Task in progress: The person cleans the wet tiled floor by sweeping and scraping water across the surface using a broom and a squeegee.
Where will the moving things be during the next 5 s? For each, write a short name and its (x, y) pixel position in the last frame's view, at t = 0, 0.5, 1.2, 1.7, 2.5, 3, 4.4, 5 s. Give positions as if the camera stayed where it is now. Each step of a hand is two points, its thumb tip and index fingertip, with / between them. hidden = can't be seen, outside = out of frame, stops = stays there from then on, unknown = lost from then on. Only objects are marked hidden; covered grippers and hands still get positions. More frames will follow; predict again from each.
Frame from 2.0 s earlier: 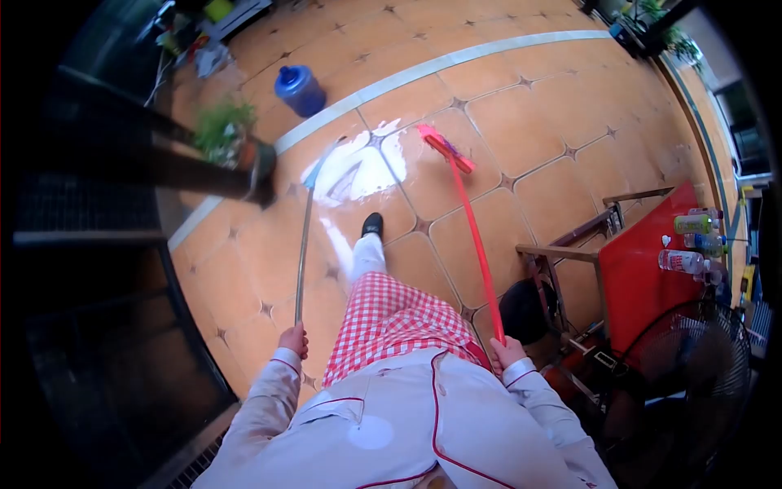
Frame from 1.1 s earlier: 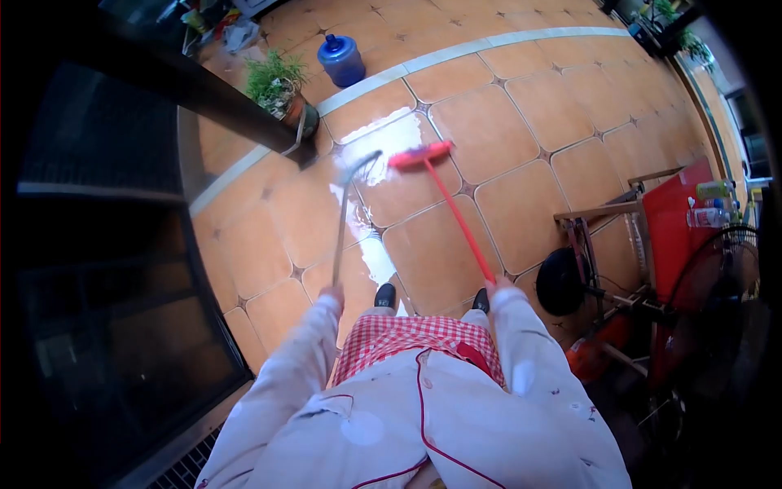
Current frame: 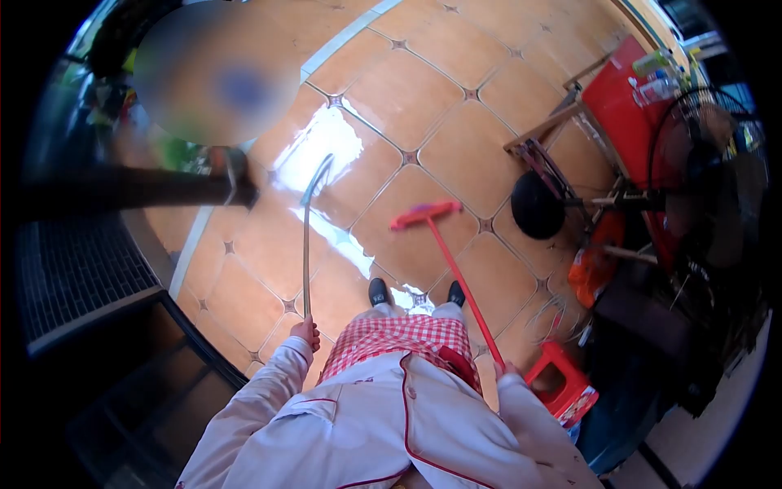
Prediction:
red broom: (456, 271) (445, 152) (452, 257) (380, 135) (433, 118) (381, 38) (398, 54) outside
teal squeegee with metal handle: (307, 238) (341, 307) (425, 375) (341, 273) (329, 149) (286, 84) (313, 98) outside
left hand: (309, 314)/(315, 326) (397, 392)/(407, 398) (474, 390)/(470, 400) (389, 344)/(402, 353) (343, 211)/(345, 232) (306, 147)/(309, 160) (305, 159)/(302, 174) (296, 19)/(297, 30)
right hand: (496, 364)/(503, 370) (518, 224)/(518, 219) (541, 274)/(539, 271) (442, 181)/(447, 183) (504, 168)/(507, 169) (441, 77)/(442, 82) (479, 85)/(484, 84) outside/(380, 2)

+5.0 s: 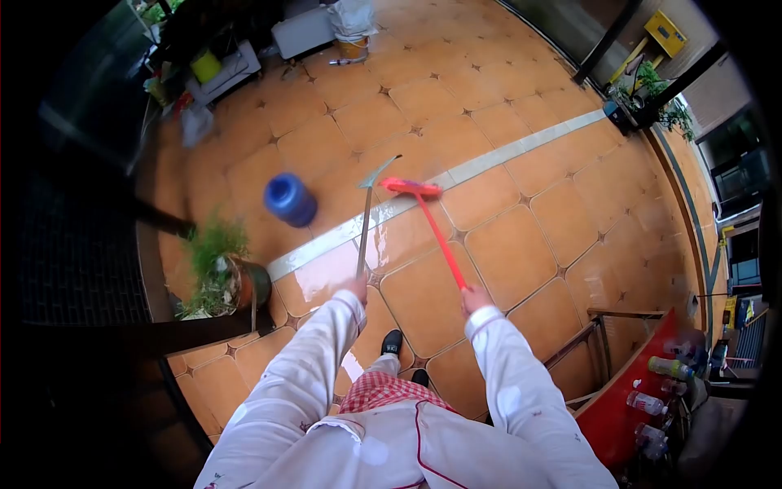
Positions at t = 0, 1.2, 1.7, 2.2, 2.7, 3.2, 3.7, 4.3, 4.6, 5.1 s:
red broom: (436, 232) (456, 349) (455, 349) (454, 348) (473, 363) (502, 377) (520, 356) (499, 332) (478, 342) (456, 248)
teal squeegee with metal handle: (365, 218) (429, 342) (426, 345) (423, 348) (431, 347) (420, 358) (433, 350) (375, 327) (361, 355) (364, 232)
left hand: (366, 276)/(363, 293) (449, 369)/(453, 372) unknown
right hand: (464, 289)/(461, 292) outside unknown

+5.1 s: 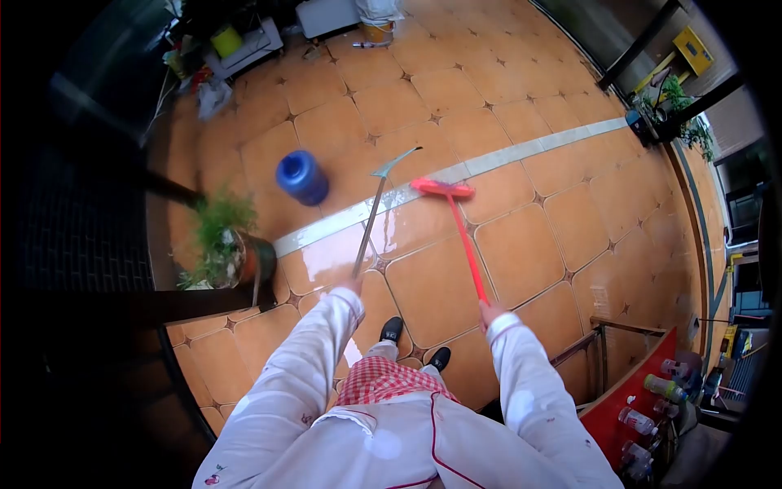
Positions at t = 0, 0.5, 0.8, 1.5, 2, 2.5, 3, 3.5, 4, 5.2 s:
red broom: (466, 240) (433, 324) (395, 238) (377, 301) (487, 297) (544, 356) (547, 194) (559, 281) (574, 184) (616, 265)
teal squeegee with metal handle: (373, 214) (325, 342) (311, 276) (289, 316) (390, 262) (463, 311) (485, 189) (485, 230) (522, 163) (537, 233)
left hand: (363, 283)/(351, 287) (310, 413)/(303, 418) (310, 342)/(307, 349) (298, 381)/(297, 391) (362, 349)/(351, 353) (420, 371)/(402, 375) (478, 238)/(466, 246) (465, 290)/(450, 297) (513, 207)/(500, 212) (512, 276)/(506, 284)
right hand: (482, 301)/(480, 311) (467, 405)/(471, 401) (429, 295)/(432, 300) (425, 367)/(429, 363) (508, 388)/(510, 381) (552, 429)/(552, 428) (562, 245)/(561, 251) (588, 360)/(587, 356) (588, 242)/(585, 246) (615, 323)/(613, 323)

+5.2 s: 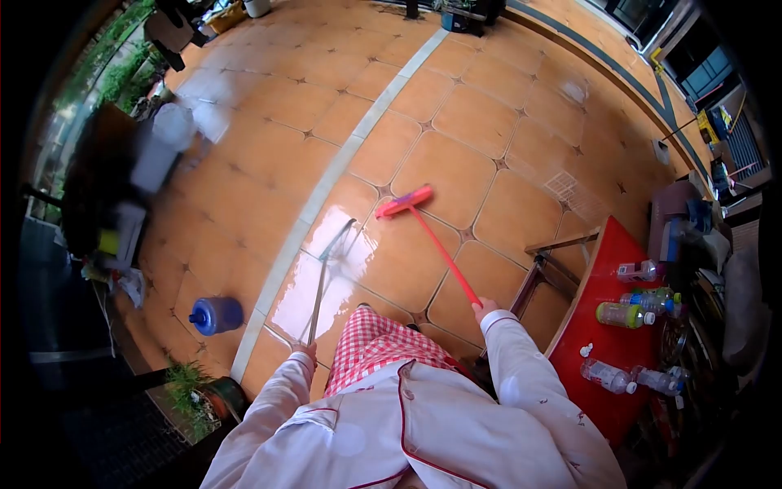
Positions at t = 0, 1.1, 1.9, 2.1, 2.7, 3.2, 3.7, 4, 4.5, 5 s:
red broom: (436, 242) (350, 149) (351, 165) (325, 142) (407, 206) (363, 155) (492, 238) (458, 181) (438, 166) (499, 217)
teal squeegee with metal handle: (320, 285) (301, 212) (308, 221) (283, 191) (340, 289) (295, 195) (389, 222) (381, 204) (335, 188) (391, 209)
left hand: (316, 342)/(314, 354) (313, 258)/(311, 268) (326, 269)/(323, 281) (308, 231)/(308, 244) (375, 352)/(372, 364) (321, 251)/(317, 262) (365, 288)/(355, 296) (368, 266)/(360, 274) (349, 253)/(342, 263) (394, 270)/(384, 284)
right hand: (475, 309)/(477, 305) (389, 177)/(394, 179) (401, 190)/(402, 188) (373, 162)/(375, 160) (490, 239)/(484, 229) (431, 188)/(432, 186) (552, 313)/(555, 315) (509, 229)/(511, 230) (505, 218)/(504, 218) (545, 280)/(548, 282)

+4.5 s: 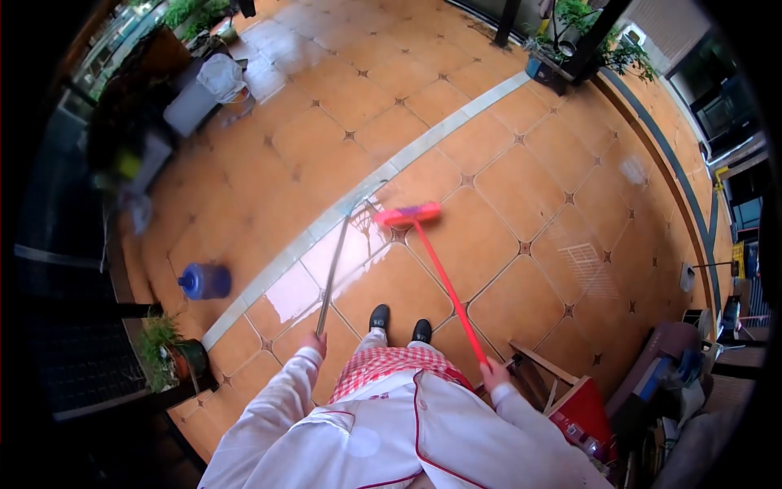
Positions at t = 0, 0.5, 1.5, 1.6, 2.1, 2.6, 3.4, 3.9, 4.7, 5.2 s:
red broom: (446, 279) (489, 334) (462, 253) (450, 216) (440, 174) (449, 170) (436, 251) (360, 213) (270, 263) (295, 340)
teal squeegee with metal handle: (335, 259) (385, 297) (360, 258) (362, 236) (350, 185) (364, 208) (352, 297) (291, 265) (233, 288) (248, 353)
left hand: (326, 334)/(318, 338) (362, 361)/(351, 365) (350, 325)/(342, 332) (353, 298)/(346, 304) (348, 249)/(340, 257) (361, 274)/(354, 284) (367, 365)/(360, 376) (309, 329)/(306, 337) (242, 335)/(240, 342) (254, 411)/(253, 416)
right hand: (482, 364)/(483, 360) (499, 411)/(501, 412) (497, 325)/(500, 323) (484, 276)/(486, 276) (483, 238)/(485, 230) (483, 224)/(484, 217) (503, 307)/(498, 295) (418, 261)/(417, 250) (306, 310)/(309, 298) (345, 412)/(346, 399)

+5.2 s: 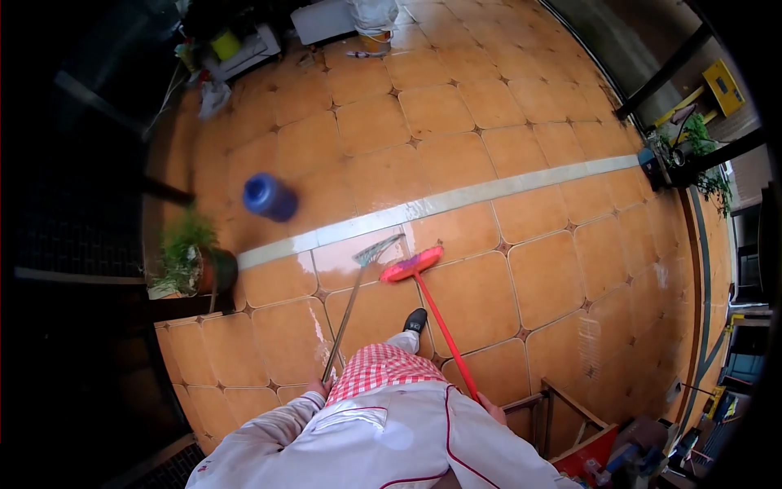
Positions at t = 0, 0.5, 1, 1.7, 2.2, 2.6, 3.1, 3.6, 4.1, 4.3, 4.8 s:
red broom: (440, 318) (413, 300) (414, 348) (505, 335) (544, 392) (604, 316) (586, 396) (638, 332) (641, 280) (633, 321) (635, 314)
teal squeegee with metal handle: (349, 308) (332, 297) (316, 357) (425, 277) (509, 326) (538, 269) (591, 313) (605, 297) (602, 236) (596, 254) (596, 272)
left hand: (332, 377)/(323, 382) (317, 362)/(308, 364) (315, 416)/(310, 419) (373, 336)/(362, 336) (454, 344)/(440, 336) (498, 305)/(486, 305) (554, 329)/(542, 322) (577, 309)/(567, 307) (575, 272)/(568, 276) (569, 289)/(556, 288) (573, 299)/(561, 300)
right hand: (476, 406)/(480, 392) (449, 371)/(452, 357) (447, 419)/(450, 406) (497, 421)/(504, 410) (514, 451)/(521, 447) (583, 377)/(587, 371) (555, 447)/(558, 443) (625, 379)/(628, 373) (633, 336)/(632, 335) (623, 390)/(624, 387) (620, 368)/(620, 365)

